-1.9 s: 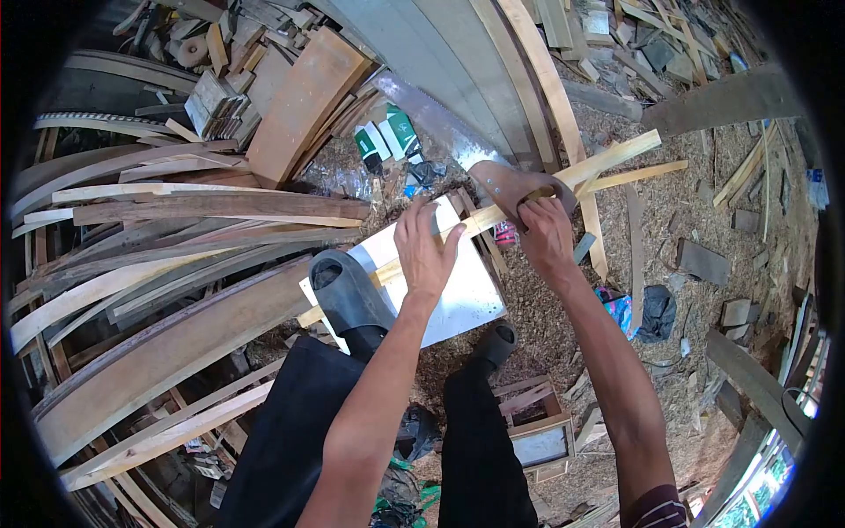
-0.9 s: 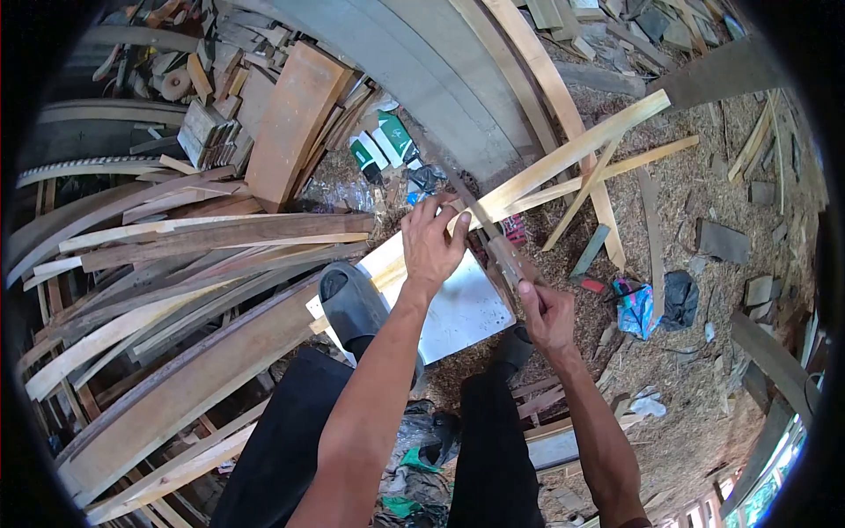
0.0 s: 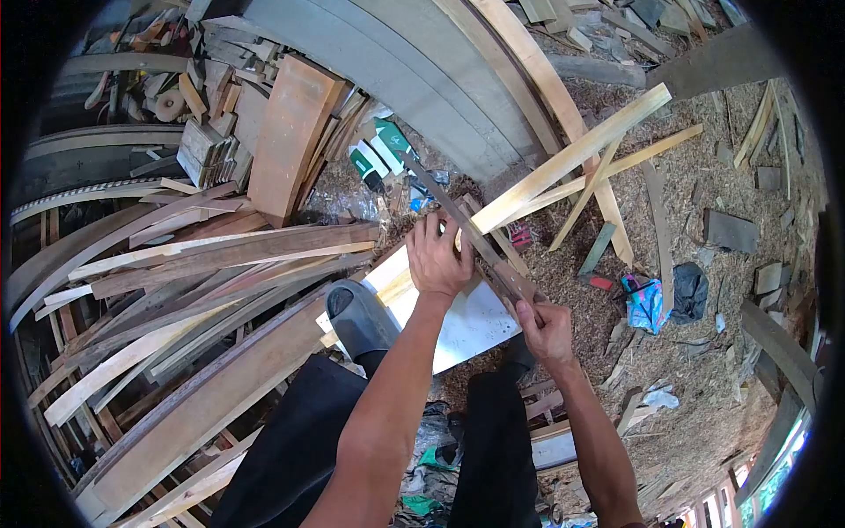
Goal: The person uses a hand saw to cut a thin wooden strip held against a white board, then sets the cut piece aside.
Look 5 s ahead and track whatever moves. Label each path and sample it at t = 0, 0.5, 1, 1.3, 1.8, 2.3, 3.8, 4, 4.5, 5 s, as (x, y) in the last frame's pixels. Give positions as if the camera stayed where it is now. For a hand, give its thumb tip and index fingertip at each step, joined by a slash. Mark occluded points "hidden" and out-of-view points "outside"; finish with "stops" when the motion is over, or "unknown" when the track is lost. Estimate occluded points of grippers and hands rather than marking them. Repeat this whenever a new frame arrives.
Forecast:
hand saw with wooden handle: (473, 235) (476, 236) (470, 235) (487, 253) (494, 261) (491, 259) (484, 249) (467, 226) (474, 234) (483, 245)
right hand: (518, 303)/(532, 326) (518, 305)/(530, 326) (509, 303)/(520, 322) (531, 324)/(541, 341) (533, 331)/(541, 348) (535, 334)/(542, 348) (525, 322)/(531, 336) (506, 296)/(515, 308) (511, 304)/(520, 319) (520, 308)/(529, 321)

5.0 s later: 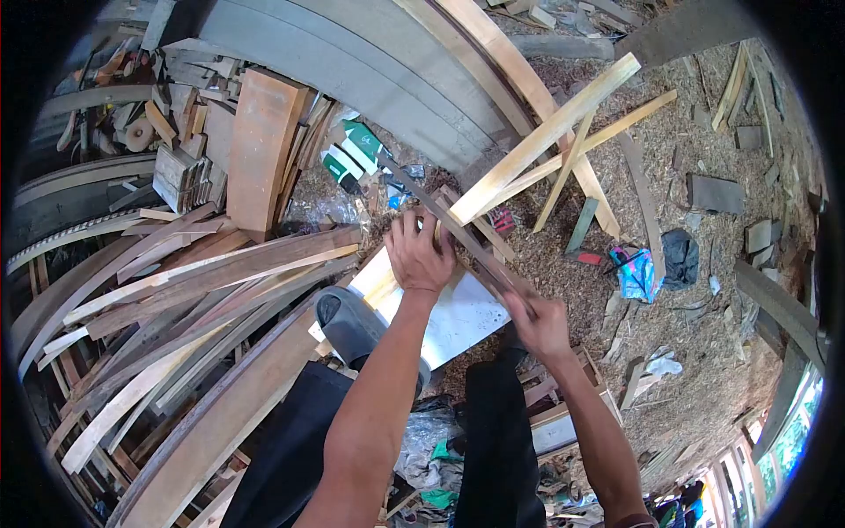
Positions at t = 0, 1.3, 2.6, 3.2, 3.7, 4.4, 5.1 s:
hand saw with wooden handle: (463, 238) (471, 247) (457, 234) (469, 248) (470, 246) (496, 279) (462, 240)
left hand: (441, 230)/(433, 214) (403, 202)/(413, 218) stops
right hand: (508, 297)/(519, 309) (520, 312)/(530, 326) (503, 294)/(513, 308) (518, 314)/(525, 323) (522, 313)/(529, 320) (542, 335)/(551, 349) (505, 303)/(515, 313)

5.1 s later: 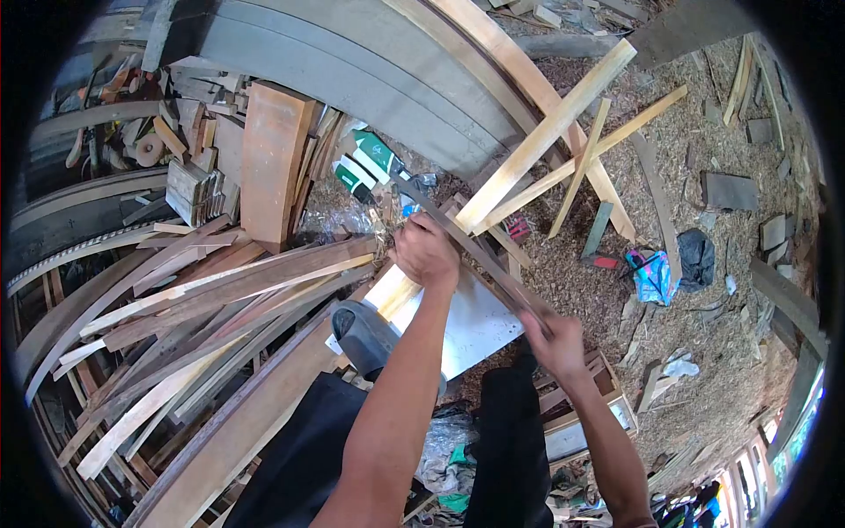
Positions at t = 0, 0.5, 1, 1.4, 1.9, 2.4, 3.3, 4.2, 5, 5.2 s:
hand saw with wooden handle: (475, 253) (486, 262) (495, 273) (511, 289) (444, 222) (444, 223) (500, 275) (456, 236) (508, 290) (483, 267)
right hand: (520, 317)/(530, 325) (536, 325)/(547, 332) (542, 337)/(551, 348) (560, 342)/(563, 350) (490, 282)/(505, 294) (495, 289)/(510, 300) (544, 341)/(552, 352) (504, 296)/(520, 309) (553, 354)/(560, 366) (526, 335)/(536, 346)

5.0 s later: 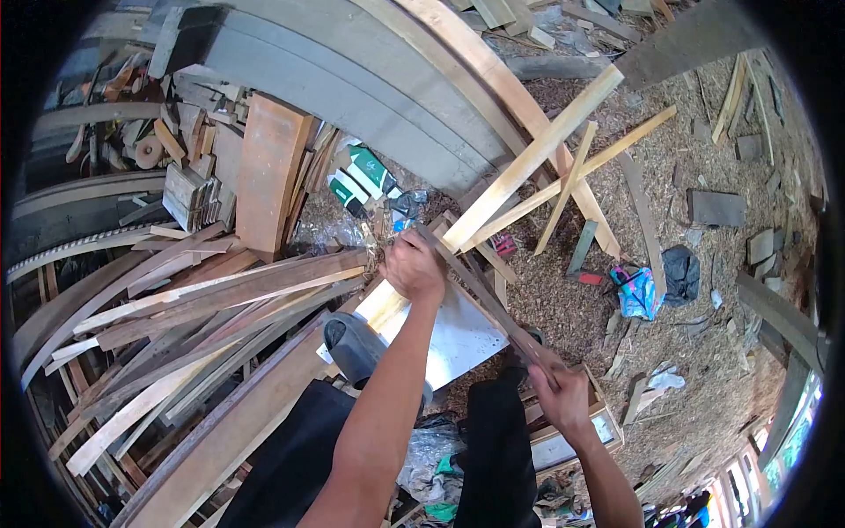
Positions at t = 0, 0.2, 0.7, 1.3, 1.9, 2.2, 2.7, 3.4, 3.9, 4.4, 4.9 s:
hand saw with wooden handle: (491, 305) (468, 283) (483, 295) (481, 295) (485, 301) (434, 248) (431, 242) (432, 244) (435, 243) (489, 311) (489, 311)
right hand: (533, 366)/(540, 377) (508, 348)/(517, 358) (523, 360)/(535, 372) (521, 351)/(528, 348) (520, 345)/(529, 356) (468, 290)/(477, 291) (462, 273)/(472, 272) (465, 287)/(478, 303) (464, 276)/(474, 289) (522, 368)/(530, 377) (523, 368)/(525, 367)

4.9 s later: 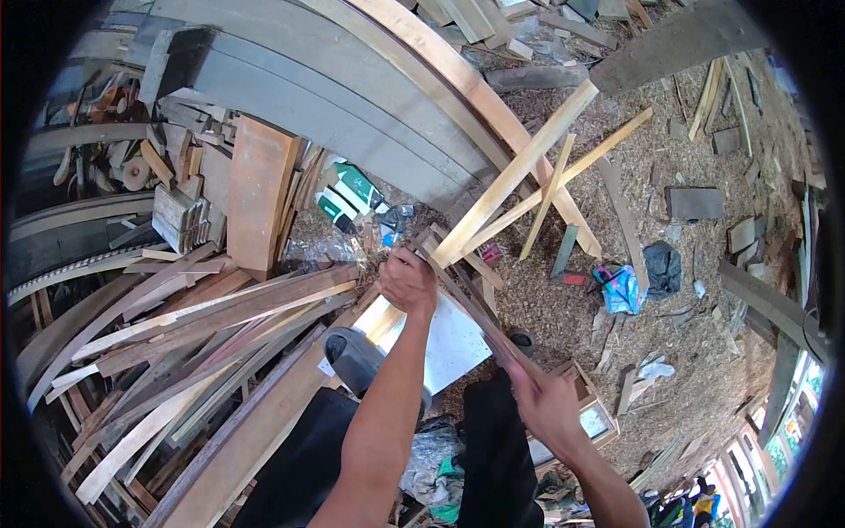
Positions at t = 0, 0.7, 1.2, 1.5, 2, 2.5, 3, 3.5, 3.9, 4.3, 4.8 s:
hand saw with wooden handle: (482, 321) (481, 321) (452, 288) (492, 331) (456, 303) (487, 336) (425, 264) (432, 273) (477, 320) (430, 266) (485, 332)
right hand: (516, 369)/(518, 368) (508, 370)/(519, 389) (487, 326)/(501, 346) (523, 379)/(531, 393) (489, 343)/(503, 356) (516, 399)/(529, 412) (446, 301)/(467, 324) (459, 319)/(474, 335) (502, 379)/(512, 388) (454, 300)/(472, 323) (513, 393)/(524, 407)

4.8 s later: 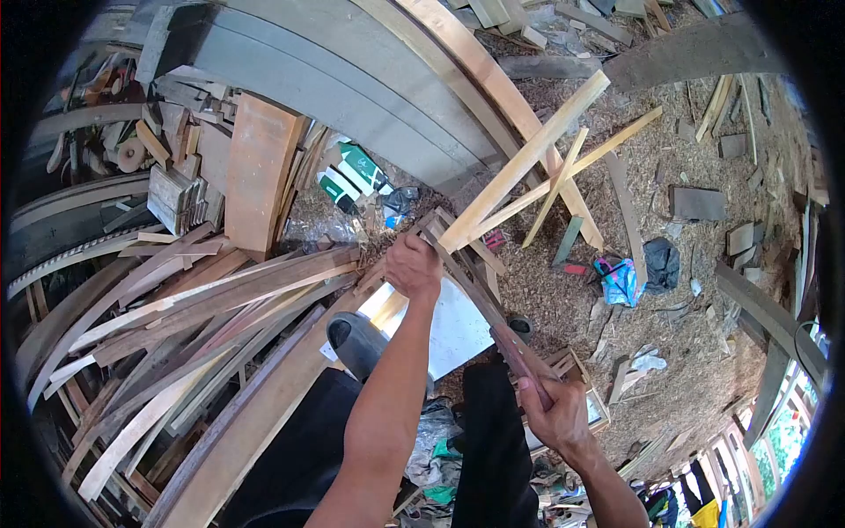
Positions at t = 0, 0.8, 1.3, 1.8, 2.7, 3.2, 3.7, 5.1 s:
hand saw with wooden handle: (496, 323) (485, 307) (437, 249) (451, 271) (449, 264) (498, 318) (449, 264) (463, 277)
right hand: (522, 385)/(531, 398) (510, 359)/(522, 374) (458, 289)/(473, 310) (475, 315)/(489, 336) (479, 312)/(492, 325) (526, 370)/(538, 390) (469, 306)/(486, 326) (488, 322)/(501, 338)

